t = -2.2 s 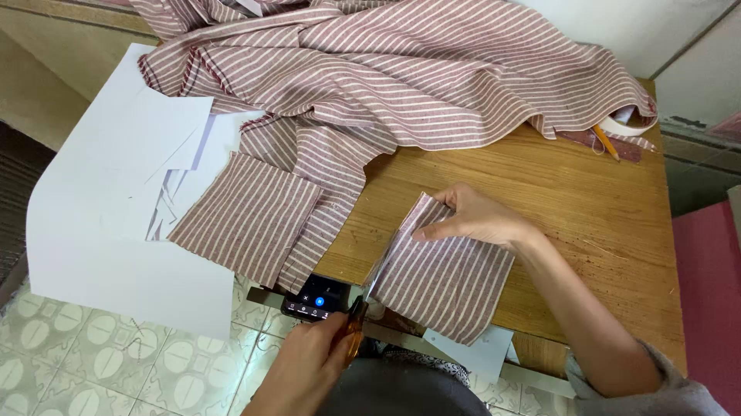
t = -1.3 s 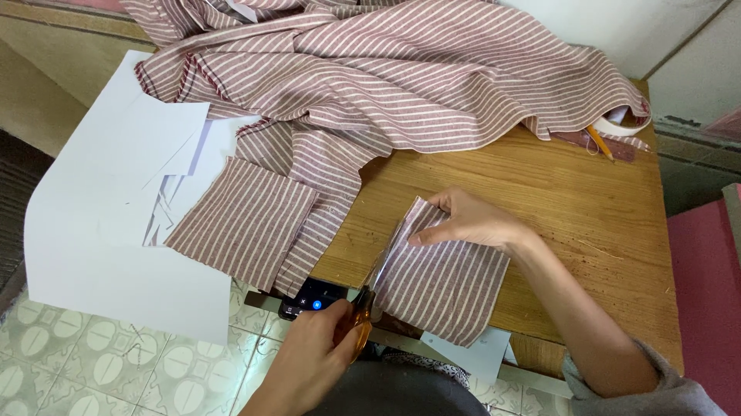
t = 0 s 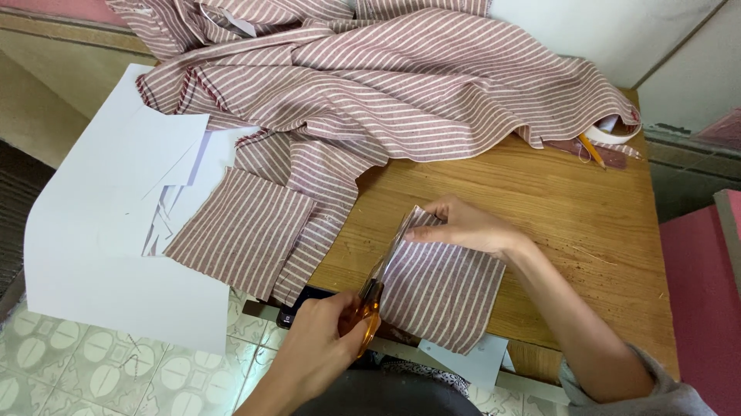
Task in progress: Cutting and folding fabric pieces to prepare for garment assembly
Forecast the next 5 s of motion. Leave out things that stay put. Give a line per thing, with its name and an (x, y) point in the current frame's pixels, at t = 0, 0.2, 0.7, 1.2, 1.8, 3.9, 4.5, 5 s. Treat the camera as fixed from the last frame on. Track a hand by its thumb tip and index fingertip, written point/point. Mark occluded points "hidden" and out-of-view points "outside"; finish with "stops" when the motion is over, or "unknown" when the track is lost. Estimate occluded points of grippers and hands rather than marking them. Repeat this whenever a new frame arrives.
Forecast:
orange-handled scissors: (375, 285) (376, 284) (373, 287) (380, 281) (295, 284) (117, 181) stops
striped fabric square: (442, 283) (444, 284) (444, 284) (444, 285) (440, 279) (458, 248) stops
left hand: (370, 318)/(347, 337) (372, 315)/(346, 337) (367, 315)/(357, 333) (378, 309)/(356, 334) (300, 276)/(318, 274) outside (239, 213)/(246, 182) (215, 236)/(246, 207)
right hand: (409, 238)/(421, 208) (410, 241)/(421, 212) (411, 238)/(409, 227) (410, 243)/(421, 212) (412, 230)/(409, 232) (539, 173)/(536, 155) (315, 222)/(321, 190) (274, 233)/(287, 217)

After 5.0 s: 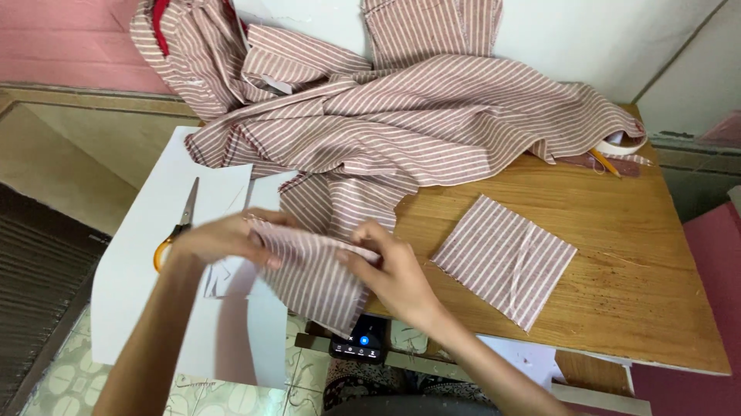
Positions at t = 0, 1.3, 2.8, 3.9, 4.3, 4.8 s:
striped fabric square: (315, 274) (502, 255) (511, 250) (513, 245) (520, 252) (529, 259)
left hand: (290, 269)/(309, 241) (465, 230)/(459, 230) (464, 232)/(457, 230) (479, 231)/(467, 236) (483, 229)/(484, 221) (487, 236)/(488, 229)
right hand: (339, 262)/(349, 246) (543, 256)/(562, 240) (548, 253)/(592, 229) (506, 274)/(526, 226) (522, 233)/(541, 193) (520, 219)/(529, 212)

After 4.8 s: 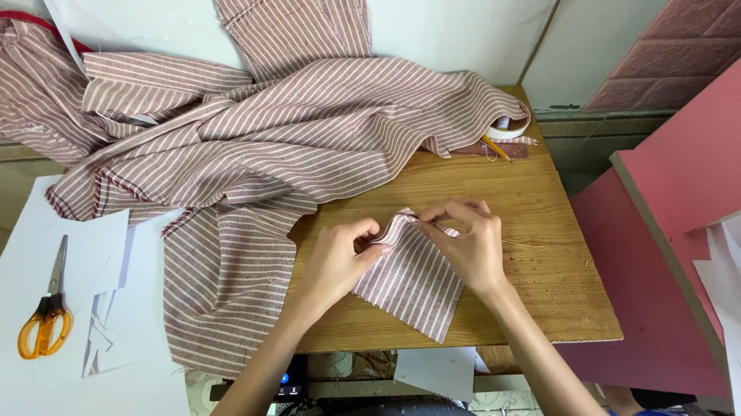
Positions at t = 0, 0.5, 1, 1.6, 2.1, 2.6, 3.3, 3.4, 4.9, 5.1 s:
striped fabric square: hidden hidden (416, 271) (483, 245) (482, 281) stops
striped fabric square: (413, 275) (413, 278) (347, 303) (391, 263) (376, 265) (369, 267) stops
white square paper template: (90, 252) (90, 252) (90, 252) (90, 252) (90, 252) (90, 252) (90, 237) (92, 232) (67, 215) (163, 247)
thin striped fabric strip: hidden hidden (426, 293) (489, 250) (483, 294) stops
left hand: (382, 252)/(382, 244) (393, 245)/(390, 201) (331, 270)/(331, 265) (373, 227)/(372, 205) (413, 300)/(404, 232) (140, 230)/(106, 231) (131, 226)/(107, 244) (131, 223)/(106, 241) (82, 224)/(71, 217) (114, 218)/(116, 174)
right hand: (414, 226)/(420, 218) (422, 227)/(423, 229) (425, 248)/(431, 217) (510, 241)/(550, 195) unknown

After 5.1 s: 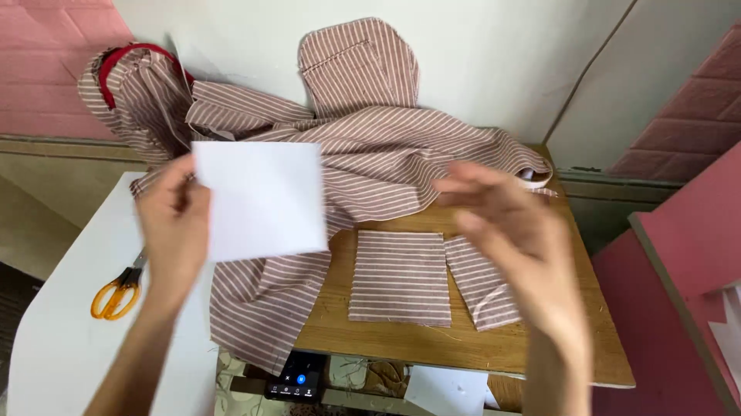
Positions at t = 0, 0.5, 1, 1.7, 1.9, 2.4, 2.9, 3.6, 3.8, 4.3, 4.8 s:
white square paper template: (262, 200) (362, 180) (357, 173) (361, 183) (359, 185) (350, 179) (395, 221) (402, 224) (401, 225) (367, 198) (353, 184)
rectangular stitched striped panel: (345, 79) (345, 79) (345, 79) (350, 51) outside (447, 299) (442, 315) (442, 314) (443, 315) (443, 303) (443, 303)
rounded striped fabric panel: (388, 64) (388, 64) (388, 64) (388, 64) (388, 64) (388, 64) (388, 64) (388, 64) (388, 64) (388, 64) (354, 76)
left hand: (204, 192)/(213, 159) (343, 203)/(340, 198) (349, 212)/(354, 211) (355, 221)/(358, 210) (349, 221)/(352, 211) (340, 217)/(327, 202) (364, 243)/(357, 235) (371, 246)/(364, 236) (371, 247)/(365, 235) (351, 246)/(346, 237) (348, 250)/(342, 250)
right hand: (453, 227)/(450, 173) (406, 157)/(404, 151) (360, 85)/(382, 57) (382, 44)/(381, 48) outside (448, 241)/(441, 235) (437, 261)/(435, 247) (438, 261)/(435, 247) (438, 261)/(435, 247) (439, 210)/(442, 197) (388, 84)/(409, 73)

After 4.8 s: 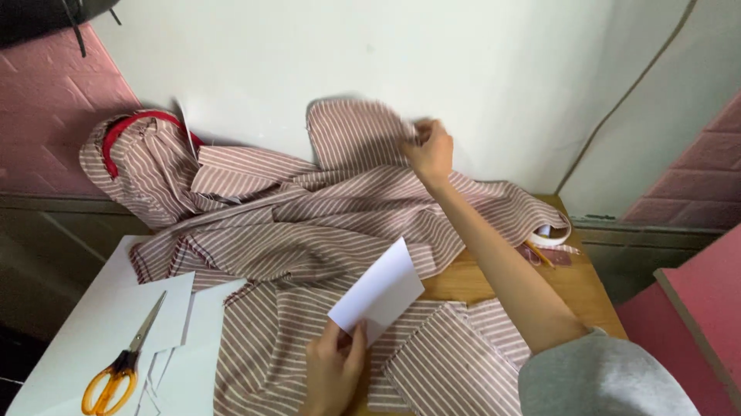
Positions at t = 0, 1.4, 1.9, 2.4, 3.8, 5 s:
white square paper template: (379, 291) (352, 316) hidden hidden hidden hidden
rounded striped fabric panel: (361, 136) (441, 276) (459, 334) outside outside (480, 408)
rounded striped fabric panel: hidden hidden (432, 265) (499, 242) (462, 212) (450, 237)
left hand: (363, 328)/(356, 326) (363, 341)/(366, 319) (398, 326)/(393, 318) (440, 259)/(429, 266) (415, 236)/(406, 246) (410, 261)/(380, 278)
right hand: (397, 144)/(418, 133) (480, 267)/(487, 241) (471, 294)/(522, 240) outside outside/(604, 405) outside

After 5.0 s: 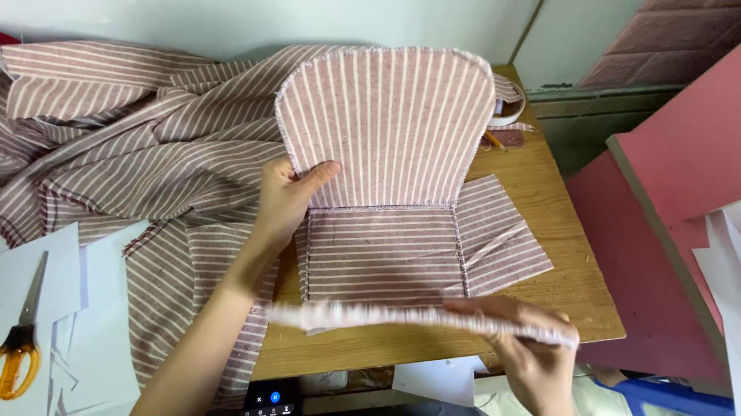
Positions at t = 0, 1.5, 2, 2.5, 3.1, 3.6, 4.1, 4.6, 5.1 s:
white square paper template: hidden hidden hidden hidden hidden (265, 151) (225, 194) (278, 255) (286, 250)
rounded striped fabric panel: (423, 318) (404, 334) (501, 200) (625, 29) (240, 134) stops
rounded striped fabric panel: (382, 129) (387, 141) (393, 147) (383, 143) (379, 137) (371, 132) (380, 133) stops
left hand: (337, 167)/(303, 193) (339, 174)/(335, 177) (338, 173)/(332, 184) (333, 179)/(333, 180) (330, 176)/(306, 195) (294, 148)/(284, 146) (210, 226)/(187, 229) (262, 276)/(255, 286) (275, 272)/(264, 277)
right hand: (478, 322)/(470, 320) (540, 313)/(536, 309) (642, 310)/(634, 307) (700, 77)/(695, 59) outside/(388, 19) (411, 140)/(418, 123) (421, 141)/(427, 126) (418, 143)/(421, 128) (422, 145)/(422, 130)

